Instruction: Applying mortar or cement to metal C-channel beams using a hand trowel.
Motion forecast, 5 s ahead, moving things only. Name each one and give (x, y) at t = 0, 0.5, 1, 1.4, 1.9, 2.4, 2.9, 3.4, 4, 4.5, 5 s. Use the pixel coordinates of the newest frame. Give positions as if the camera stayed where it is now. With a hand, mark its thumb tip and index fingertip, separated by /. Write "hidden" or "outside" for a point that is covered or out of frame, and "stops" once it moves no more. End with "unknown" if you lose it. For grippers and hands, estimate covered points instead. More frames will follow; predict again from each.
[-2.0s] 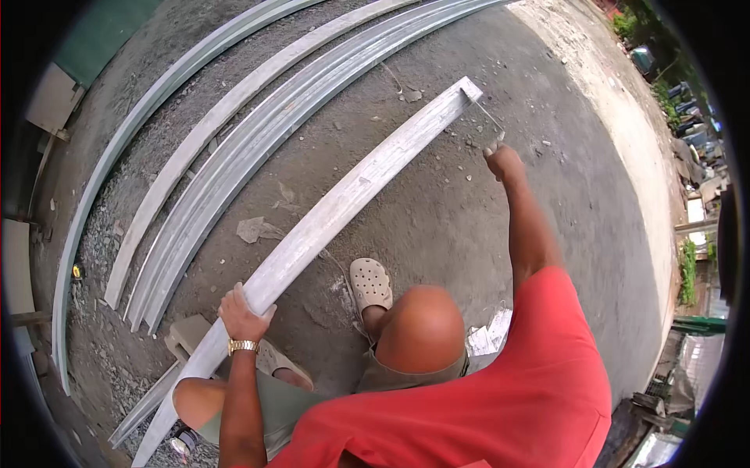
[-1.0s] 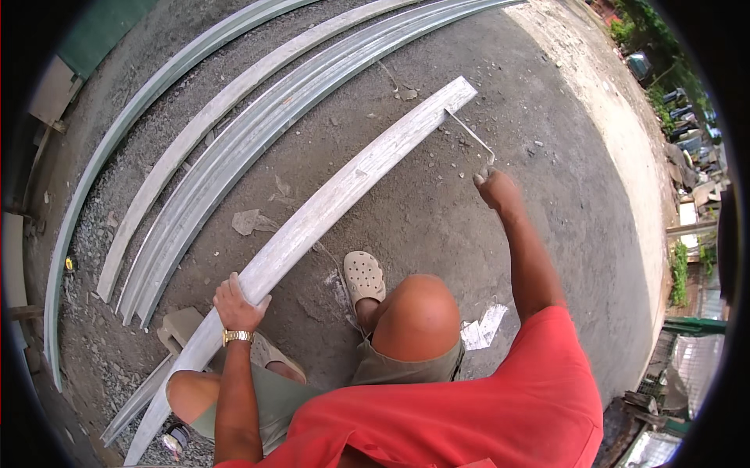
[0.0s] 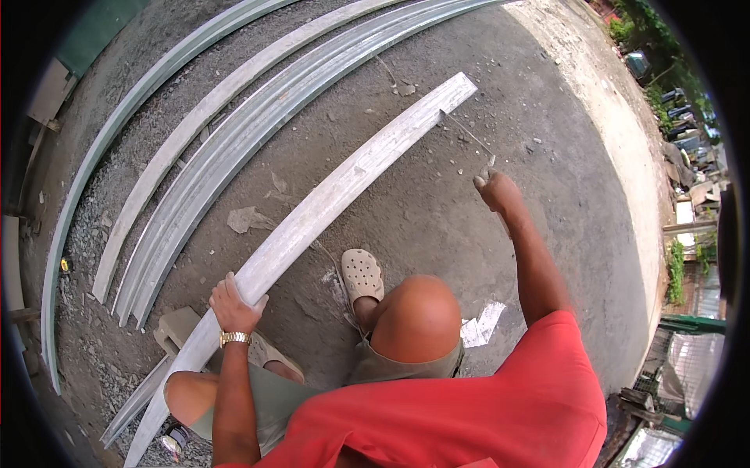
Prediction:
long metal C-channel beam: (291, 238) (290, 239) (288, 237) (275, 245) (254, 272) (254, 272) (249, 279) stops
pointed hand trowel: (490, 158) (502, 136) (495, 178) (477, 304) (528, 263) (487, 255) stops
left hand: (263, 300)/(230, 273) (262, 302)/(229, 276) (263, 298)/(230, 271) (270, 317)/(234, 282) (206, 336)/(184, 304) (217, 337)/(196, 305) stops
right hand: (477, 181)/(486, 188) (487, 149)/(497, 158) (476, 187)/(480, 196) (459, 314)/(459, 316) (510, 274)/(496, 270) (491, 255)/(476, 261) (502, 253)/(486, 258) stops

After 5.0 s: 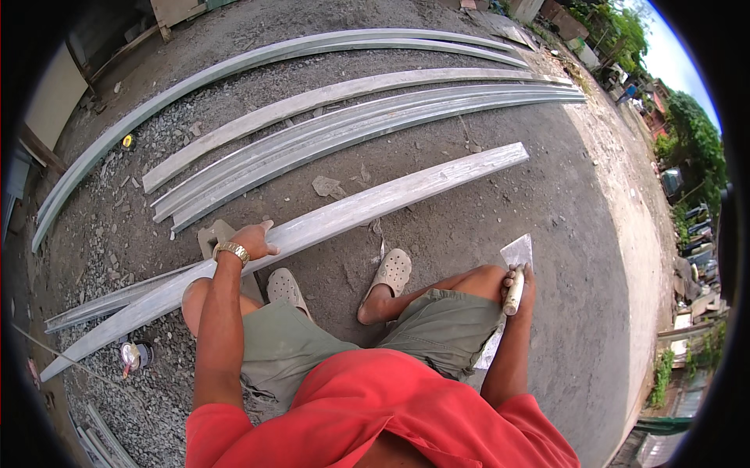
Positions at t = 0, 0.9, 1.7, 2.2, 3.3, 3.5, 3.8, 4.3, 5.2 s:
long metal C-channel beam: (321, 223) (321, 223) (322, 224) (323, 224) (331, 219) (332, 218) (333, 218) (336, 219) (344, 217)
pointed hand trowel: (517, 267) (518, 268) (519, 268) (519, 269) (465, 213) (483, 205) (494, 202) (503, 199) (455, 218)
right hand: (530, 265)/(515, 267) (530, 265)/(515, 268) (531, 266)/(515, 267) (524, 264)/(513, 268) (470, 236)/(477, 230) (481, 226)/(489, 223) (485, 222)/(493, 220) (495, 217)/(504, 216) (461, 240)/(468, 235)

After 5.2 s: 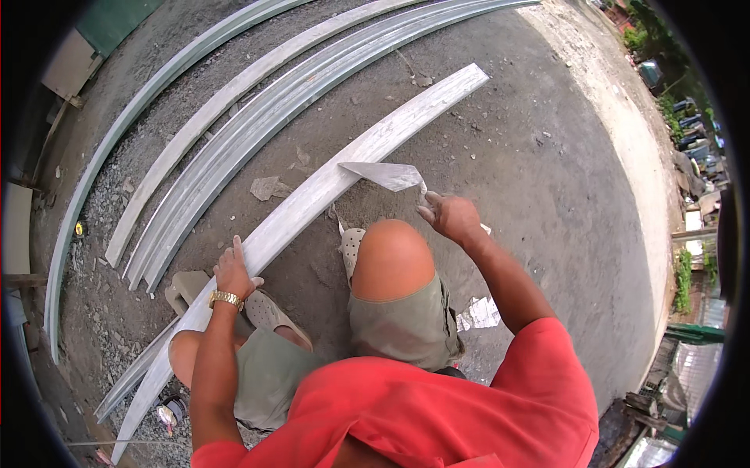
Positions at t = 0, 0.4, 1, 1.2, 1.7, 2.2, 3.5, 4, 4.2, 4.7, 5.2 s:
long metal C-channel beam: (291, 219) (294, 216) (294, 213) (295, 201) (284, 202) (272, 208) (291, 236) (295, 232) (299, 232) (257, 245) (247, 252)
pointed hand trowel: (412, 181) (503, 143) (501, 141) (477, 168) (462, 143) (414, 165) (431, 172) (487, 144) (514, 128) hidden hidden
left hand: (260, 284)/(234, 237) (264, 286)/(237, 239) (262, 268)/(252, 224) (252, 268)/(246, 217) (248, 265)/(253, 217) (248, 263)/(254, 219) (272, 281)/(251, 263) (270, 281)/(253, 267) (273, 279)/(256, 264) (254, 263)/(252, 256) (259, 262)/(255, 254)
right hand: (426, 207)/(435, 196) (492, 153)/(501, 155) (485, 156)/(495, 158) (461, 189)/(471, 188) (443, 161)/(453, 163) (413, 190)/(423, 184) (427, 201)/(439, 195) (478, 164)/(489, 161) (502, 142)/(514, 147) (380, 244)/(379, 246) (346, 242)/(345, 245)

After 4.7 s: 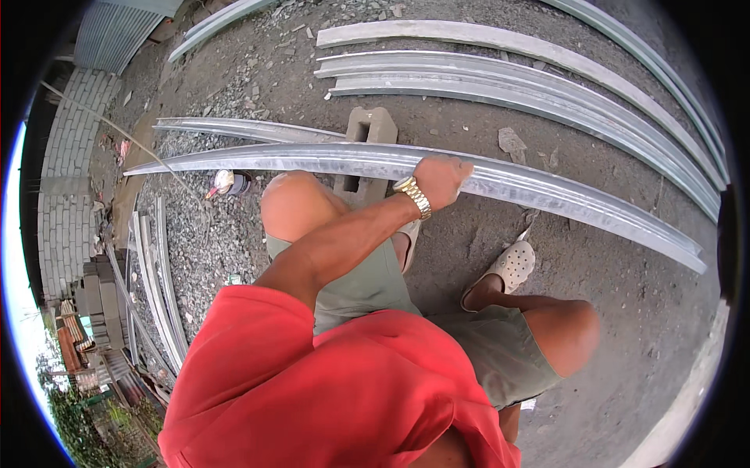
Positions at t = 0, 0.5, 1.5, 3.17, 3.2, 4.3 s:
long metal C-channel beam: (478, 175) (452, 165) (435, 159) (432, 170) (432, 172) (392, 193)
pointed hand trowel: hidden hidden (562, 245) (539, 299) (539, 299) hidden
left hand: (454, 181)/(460, 175) (449, 181)/(453, 173) (364, 106)/(357, 74) (371, 184)/(387, 145) (373, 186)/(390, 147) (259, 170)/(284, 202)
right hand: (525, 273)/(520, 272) (512, 244)/(507, 244) (563, 264)/(565, 274) (592, 299)/(591, 305) (594, 291)/(589, 300) (642, 224)/(642, 213)

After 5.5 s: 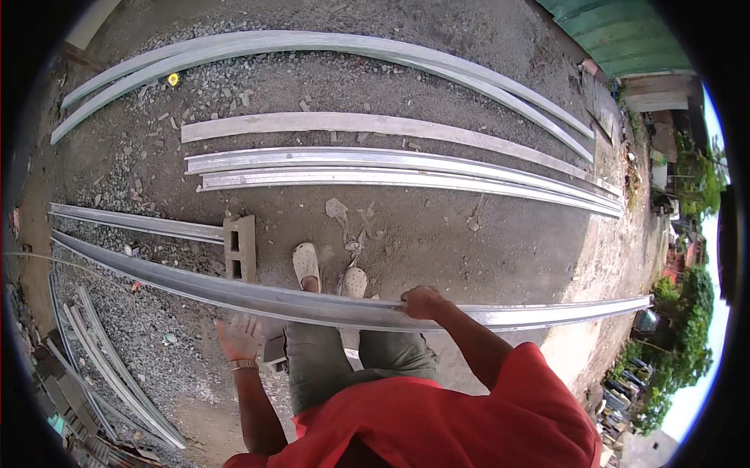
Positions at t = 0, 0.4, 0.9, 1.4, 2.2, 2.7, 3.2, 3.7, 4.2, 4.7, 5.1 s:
long metal C-channel beam: (334, 310) (384, 282) (481, 202) (546, 110) (512, 22) (522, 87) stops
left hand: (214, 322)/(241, 311) (211, 281)/(223, 265) (391, 208)/(391, 203) (441, 105)/(433, 106) (385, 24)/(371, 41) (322, 169)/(289, 159) (438, 300)/(410, 303) (488, 266)/(460, 263) (487, 385)/(484, 389) (499, 343)/(487, 345) (480, 368)/(470, 371)
right hand: (399, 309)/(408, 305) (461, 279)/(463, 275) (545, 222)/(549, 218) (554, 165)/(560, 165) (517, 67)/(516, 73) (523, 227)/(522, 235) (558, 211)/(552, 214) (550, 219)/(547, 221) (549, 200)/(545, 199) (543, 206)/(541, 205) (537, 203)/(534, 201)

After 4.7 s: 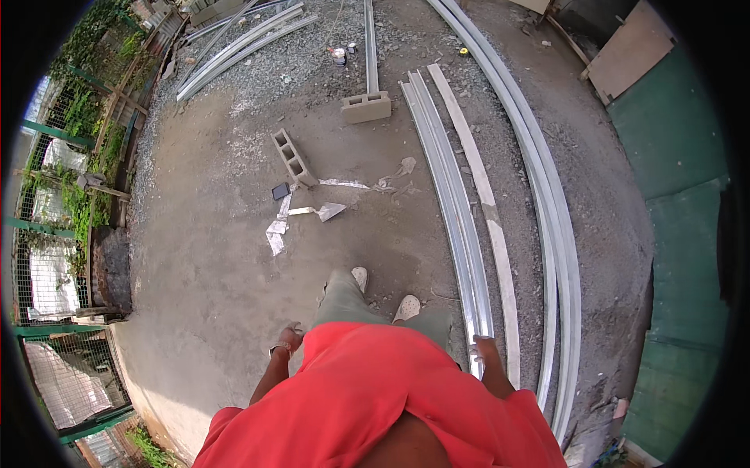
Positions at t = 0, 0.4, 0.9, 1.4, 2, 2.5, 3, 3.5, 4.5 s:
shiny metal C-channel beam: (458, 240) (458, 240) (458, 240) (458, 240) (458, 240) (458, 240) (458, 240) (436, 214) (431, 242)
left hand: (309, 334)/(303, 327) (278, 315)/(273, 311) (269, 203)/(265, 198) (298, 147)/(296, 143) (366, 74)/(369, 72) (382, 106)/(389, 103) (406, 142)/(410, 145) (390, 109)/(396, 109) (389, 83)/(395, 97)
right hand: (475, 335)/(475, 339) (479, 298)/(478, 301) (435, 323)/(430, 333) (466, 223)/(460, 231) (374, 205)/(365, 213) (391, 175)/(389, 184) (374, 163)/(375, 172) (410, 233)/(401, 226) (433, 233)/(423, 230)

